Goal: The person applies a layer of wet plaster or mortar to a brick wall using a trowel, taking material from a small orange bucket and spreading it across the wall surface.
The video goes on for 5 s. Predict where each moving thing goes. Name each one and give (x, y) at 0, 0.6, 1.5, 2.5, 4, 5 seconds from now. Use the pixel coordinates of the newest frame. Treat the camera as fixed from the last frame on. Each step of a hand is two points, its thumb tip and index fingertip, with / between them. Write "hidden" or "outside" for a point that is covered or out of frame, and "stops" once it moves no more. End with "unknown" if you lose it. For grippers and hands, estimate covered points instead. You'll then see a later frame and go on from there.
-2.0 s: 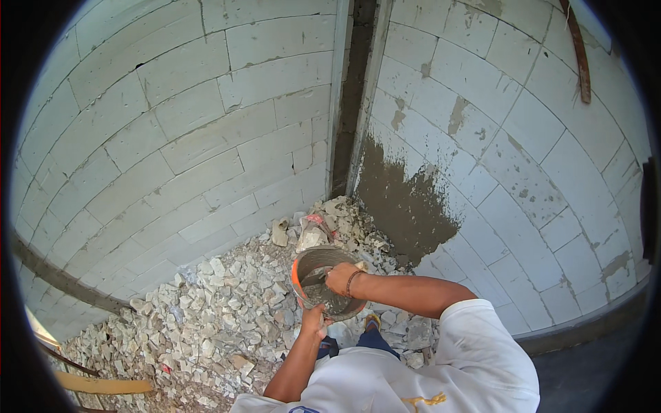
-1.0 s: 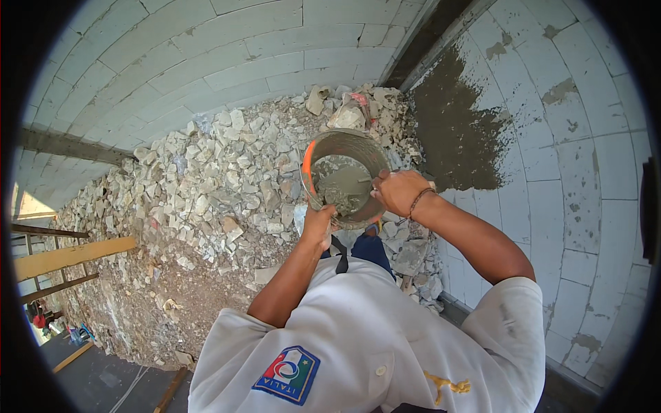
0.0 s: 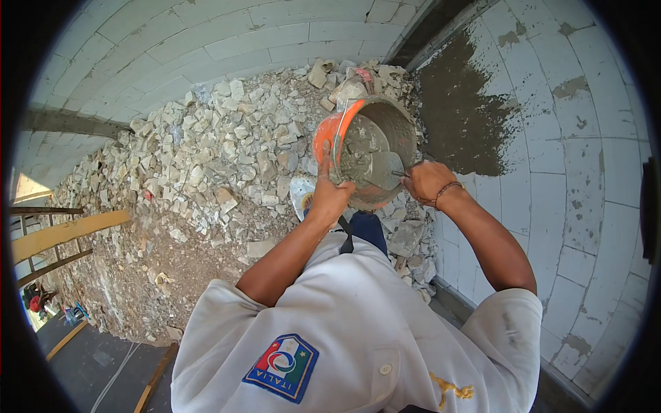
small orange mortar bucket: (365, 152) (369, 148) (326, 160) (366, 133) (397, 158) (324, 224)
wooden-handled steel trowel: (393, 171) (367, 179) (359, 161) (486, 136) (394, 181) (411, 241)
left hand: (350, 183)/(327, 141) (351, 180)/(338, 148) (310, 185)/(313, 181) (351, 153)/(353, 149) (372, 177)/(369, 159) (315, 249)/(317, 243)
right hand: (405, 179)/(412, 179) (374, 174)/(380, 177) (369, 172)/(376, 169) (499, 143)/(500, 140) (398, 192)/(402, 192) (427, 248)/(423, 239)

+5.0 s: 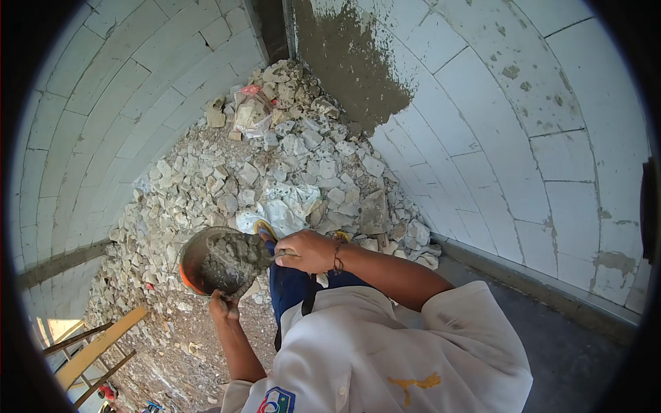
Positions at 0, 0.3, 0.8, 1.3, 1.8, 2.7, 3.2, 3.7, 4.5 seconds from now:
small orange mortar bucket: (219, 262) (243, 272) (275, 243) (265, 230) (246, 248) (211, 263) (211, 268) (218, 259) (241, 320)
wooden-handled steel trowel: (259, 254) (419, 107) (316, 252) (311, 230) (260, 257) (245, 263) (235, 272) (231, 275) (264, 318)
left hand: (220, 286)/(221, 280) (244, 301)/(244, 294) (263, 266)/(267, 261) (242, 251)/(249, 246) (224, 268)/(230, 257) (205, 289)/(195, 261) (202, 294)/(184, 257) (211, 288)/(204, 267) (248, 343)/(247, 334)
right hand: (282, 253)/(282, 242) (415, 92)/(414, 100) (345, 260)/(341, 248) (300, 248)/(303, 239) (266, 282)/(266, 278) (257, 268)/(271, 265) (236, 275)/(249, 273) (238, 288)/(249, 279) (284, 322)/(284, 310)

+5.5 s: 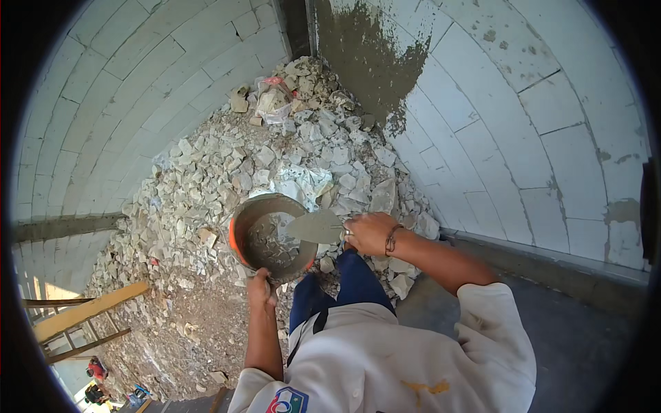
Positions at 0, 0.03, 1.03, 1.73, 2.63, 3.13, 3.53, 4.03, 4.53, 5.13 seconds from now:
small orange mortar bucket: (273, 239) (274, 236) (242, 265) (262, 271) (271, 251) (253, 280) (259, 281) (271, 259) (262, 284) (275, 247)
wooden-handled steel trowel: (328, 228) (323, 231) (265, 279) (292, 256) (286, 248) (288, 276) (279, 294) (286, 269) (352, 188) (296, 238)
left hand: (265, 268)/(266, 260) (265, 266)/(265, 256) (244, 283)/(214, 262) (262, 292)/(264, 285) (258, 274)/(250, 255) (248, 298)/(223, 269) (249, 303)/(227, 269) (263, 289)/(262, 277) (258, 307)/(259, 301) (263, 272)/(264, 261)
right hand: (355, 223)/(358, 217) (345, 237)/(347, 231) (260, 286)/(269, 277) (314, 255)/(315, 248) (299, 263)/(301, 255) (295, 284)/(303, 278) (277, 297)/(286, 289) (297, 278)/(309, 273) (365, 182)/(365, 192) (320, 244)/(320, 234)

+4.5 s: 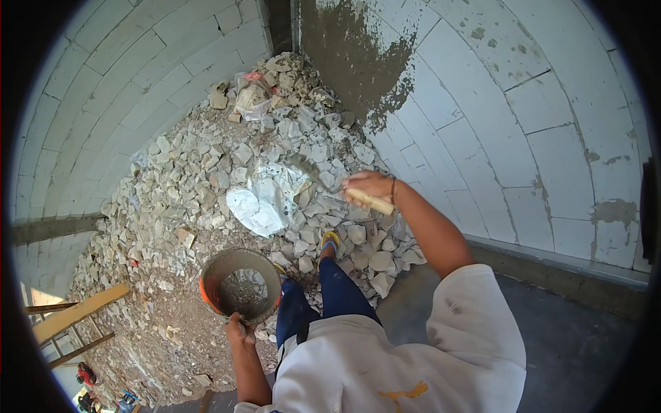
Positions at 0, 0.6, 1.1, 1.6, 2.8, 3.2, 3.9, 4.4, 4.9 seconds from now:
small orange mortar bucket: (240, 287) (251, 248) (232, 273) (224, 288) (244, 257) (231, 281) (233, 260) (213, 281) (204, 281)
wooden-handled steel trowel: (330, 187) (272, 240) (258, 264) (254, 288) (258, 269) (293, 219) (253, 260) (241, 268) (219, 291)
left hand: (237, 311)/(237, 304) (240, 275)/(241, 263) (228, 296)/(208, 270) (219, 309)/(195, 273) (238, 287)/(241, 279) (231, 306)/(233, 298) (222, 283)/(226, 277) (212, 302)/(188, 273) (198, 309)/(176, 275)
right hand: (344, 181)/(343, 191) (297, 246)/(297, 236) (270, 279)/(276, 273) (258, 296)/(270, 287) (273, 277)/(281, 267) (322, 218)/(319, 224) (276, 266)/(277, 253) (257, 281)/(259, 273) (220, 301)/(230, 291)

